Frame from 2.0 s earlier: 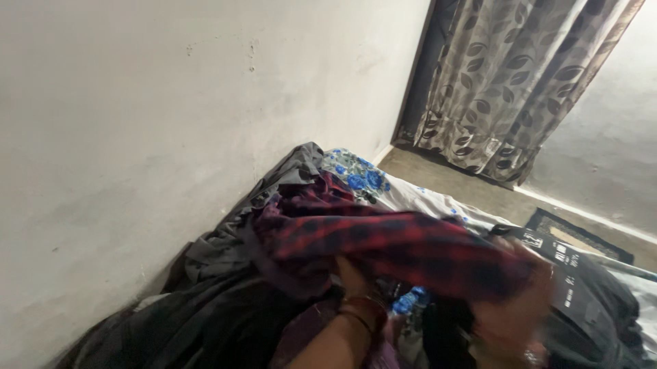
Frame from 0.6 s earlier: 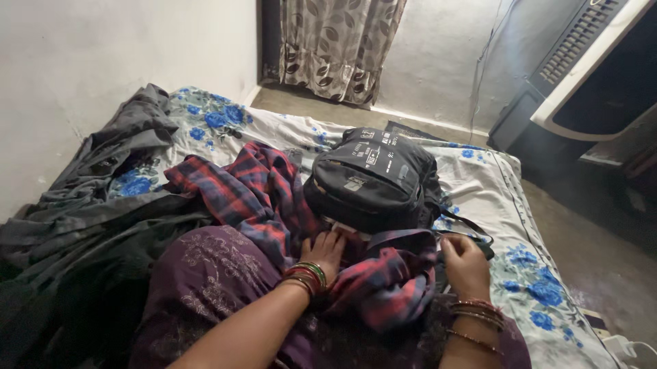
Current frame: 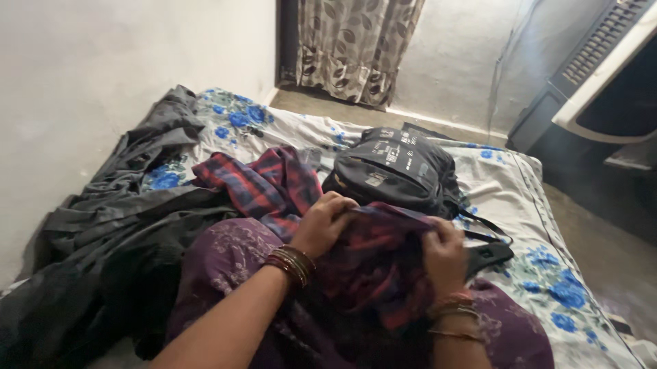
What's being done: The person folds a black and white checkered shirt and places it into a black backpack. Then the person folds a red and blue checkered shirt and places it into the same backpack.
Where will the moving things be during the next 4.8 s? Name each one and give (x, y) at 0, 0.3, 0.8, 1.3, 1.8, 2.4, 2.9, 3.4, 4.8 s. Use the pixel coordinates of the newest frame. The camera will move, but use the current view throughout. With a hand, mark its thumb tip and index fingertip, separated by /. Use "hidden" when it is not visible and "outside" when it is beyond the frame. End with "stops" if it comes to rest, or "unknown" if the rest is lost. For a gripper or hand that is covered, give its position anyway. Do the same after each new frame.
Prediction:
red and blue checkered shirt: (354, 246) (368, 241) (352, 232) (411, 283) (373, 257) (388, 214) (396, 221) (394, 251) (399, 256)
left hand: (355, 219)/(356, 208) (360, 210)/(365, 208) (449, 270)/(459, 271) (401, 278)/(404, 256) (362, 230)/(356, 214) (407, 259)/(399, 259) (404, 253)/(408, 227) (412, 211)/(410, 188) (379, 238)/(382, 216)
right hand: (431, 228)/(428, 217) (481, 225)/(479, 215) (426, 234)/(434, 230) (463, 236)/(454, 235) (397, 232)/(394, 211) (390, 228)/(387, 215) (390, 248)/(379, 237) (412, 228)/(422, 211) (478, 237)/(467, 246)

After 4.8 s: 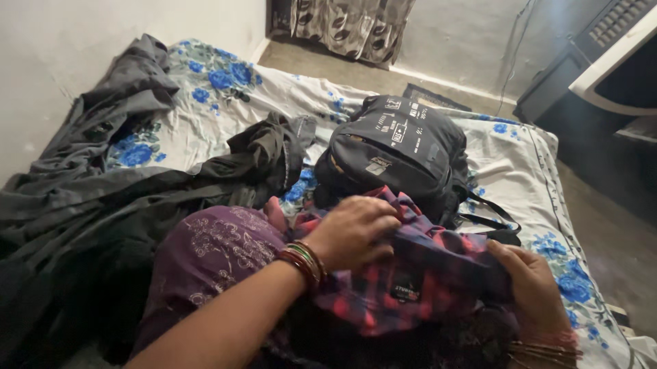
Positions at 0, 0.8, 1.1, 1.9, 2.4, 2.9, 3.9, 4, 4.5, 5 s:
red and blue checkered shirt: (406, 269) (394, 252) (403, 217) (403, 184) (414, 216) (400, 183) (398, 179) (396, 171) (401, 158) (392, 172)
left hand: (383, 249)/(388, 224) (359, 180)/(368, 167) (349, 112)/(353, 104) (329, 69)/(332, 58) (352, 118)/(368, 140) (335, 144)/(324, 137) (412, 262)/(405, 256) (395, 215)/(392, 219) (360, 208)/(350, 195) (352, 199)/(335, 172)
right hand: (498, 247)/(484, 255) (472, 201)/(483, 193) (521, 146)/(534, 148) (493, 136)/(530, 115) (514, 195)/(501, 187) (483, 176)/(492, 167) (475, 198)/(479, 191) (458, 198)/(459, 193) (365, 148)/(377, 141) (451, 172)/(456, 168)

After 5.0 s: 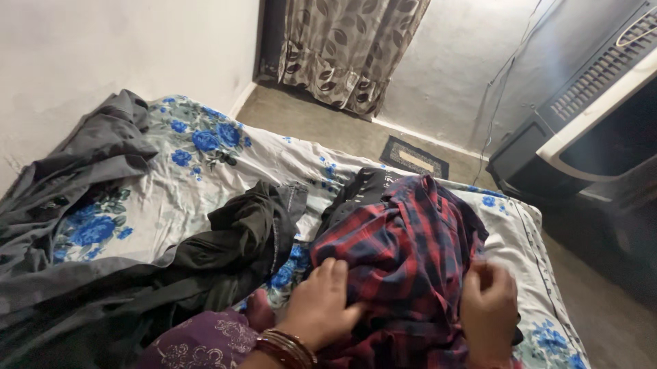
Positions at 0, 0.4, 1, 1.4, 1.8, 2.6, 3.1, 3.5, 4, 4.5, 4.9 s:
red and blue checkered shirt: (406, 272) (392, 285) (410, 277) (399, 272) (391, 263) (403, 296) (410, 308) (394, 299) (395, 277) (389, 279) (376, 256)
left hand: (360, 308)/(340, 269) (346, 264)/(333, 240) (355, 257)/(347, 238) (392, 331)/(392, 304) (422, 365)/(421, 347) outside outside outside/(432, 357) outside (375, 303)/(370, 309) (377, 306)/(378, 305)
right hand: (472, 274)/(476, 269) (405, 184)/(416, 179) (501, 273)/(494, 270) (486, 284)/(489, 282) (473, 288)/(474, 290) (468, 301)/(453, 306) (485, 319)/(477, 327) (456, 315)/(445, 322) (490, 260)/(484, 282) (461, 210)/(460, 216) (425, 177)/(422, 172)

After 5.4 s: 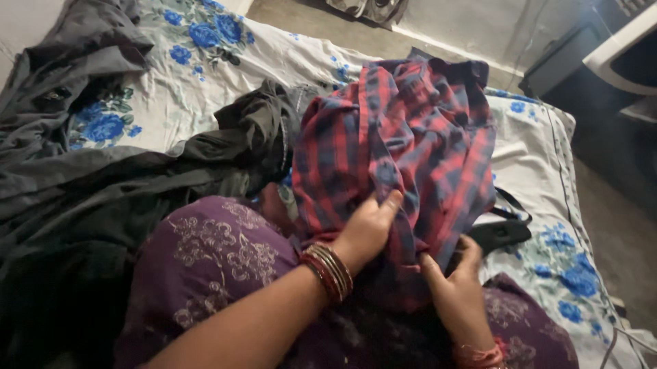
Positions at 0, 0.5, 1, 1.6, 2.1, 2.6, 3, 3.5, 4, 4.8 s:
red and blue checkered shirt: (395, 169) (403, 195) (397, 183) (389, 190) (399, 196) (411, 198) (408, 209) (412, 196) (408, 200) (405, 199)
left hand: (394, 192)/(398, 198) (378, 181)/(390, 182) (397, 261)/(387, 246) (381, 329)/(379, 308) (364, 211)/(360, 222) (362, 259)/(350, 251) (365, 237)/(361, 239) (369, 258)/(364, 240) (386, 249)/(375, 242) (389, 244)/(396, 254)
right hand: (432, 255)/(454, 237) (530, 259)/(537, 247) (446, 296)/(440, 270) (396, 266)/(401, 239) (394, 278)/(397, 262) (345, 307)/(363, 288) (409, 271)/(405, 265) (433, 242)/(440, 241) (496, 243)/(491, 234) (430, 293)/(427, 267)

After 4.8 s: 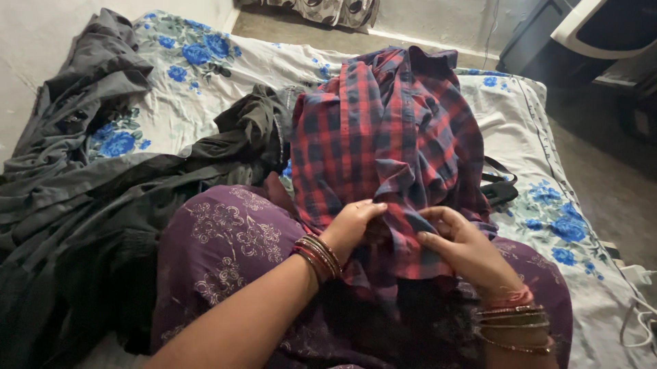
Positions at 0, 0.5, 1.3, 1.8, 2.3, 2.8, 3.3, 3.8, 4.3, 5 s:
red and blue checkered shirt: (388, 164) (387, 168) (391, 176) (391, 169) (391, 169) (387, 169) (389, 170) (383, 167) (381, 165) (371, 170)
left hand: (381, 206)/(388, 214) (394, 253)/(409, 241) (352, 220)/(338, 210) (370, 220)/(372, 212) (382, 222)/(381, 217) (387, 222)/(384, 216) (383, 224)/(381, 215) (383, 224)/(384, 217) (382, 226)/(384, 216) (376, 220)/(378, 215)
right hand: (418, 239)/(416, 220) (397, 229)/(402, 230) (405, 246)/(409, 249) (417, 237)/(416, 237) (391, 233)/(389, 235) (399, 223)/(408, 217) (388, 233)/(395, 226) (390, 230)/(397, 222) (387, 232)/(393, 226) (378, 228)/(381, 227)

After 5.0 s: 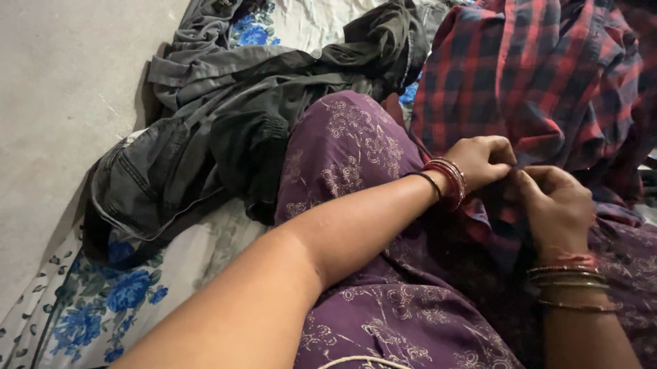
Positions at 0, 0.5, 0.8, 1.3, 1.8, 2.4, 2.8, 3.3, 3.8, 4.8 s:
red and blue checkered shirt: (532, 103) (544, 102) (556, 97) (553, 104) (541, 118) (557, 87) (567, 89) stops
left hand: (511, 165)/(513, 160) (510, 157)/(504, 154) (508, 154)/(505, 153) (511, 157)/(508, 141) (481, 130)/(481, 132) (521, 117)/(516, 112) (537, 109)/(531, 115) (544, 116)/(537, 115) (542, 117)/(537, 112) (538, 114)/(531, 114)
right hand: (518, 172)/(519, 172) (512, 165)/(521, 166) (519, 165)/(526, 167) (527, 168)/(530, 170) (560, 147)/(545, 152) (562, 129)/(559, 130) (558, 132)/(554, 128) (606, 115)/(612, 118) (554, 121)/(552, 116) (544, 127)/(543, 126)

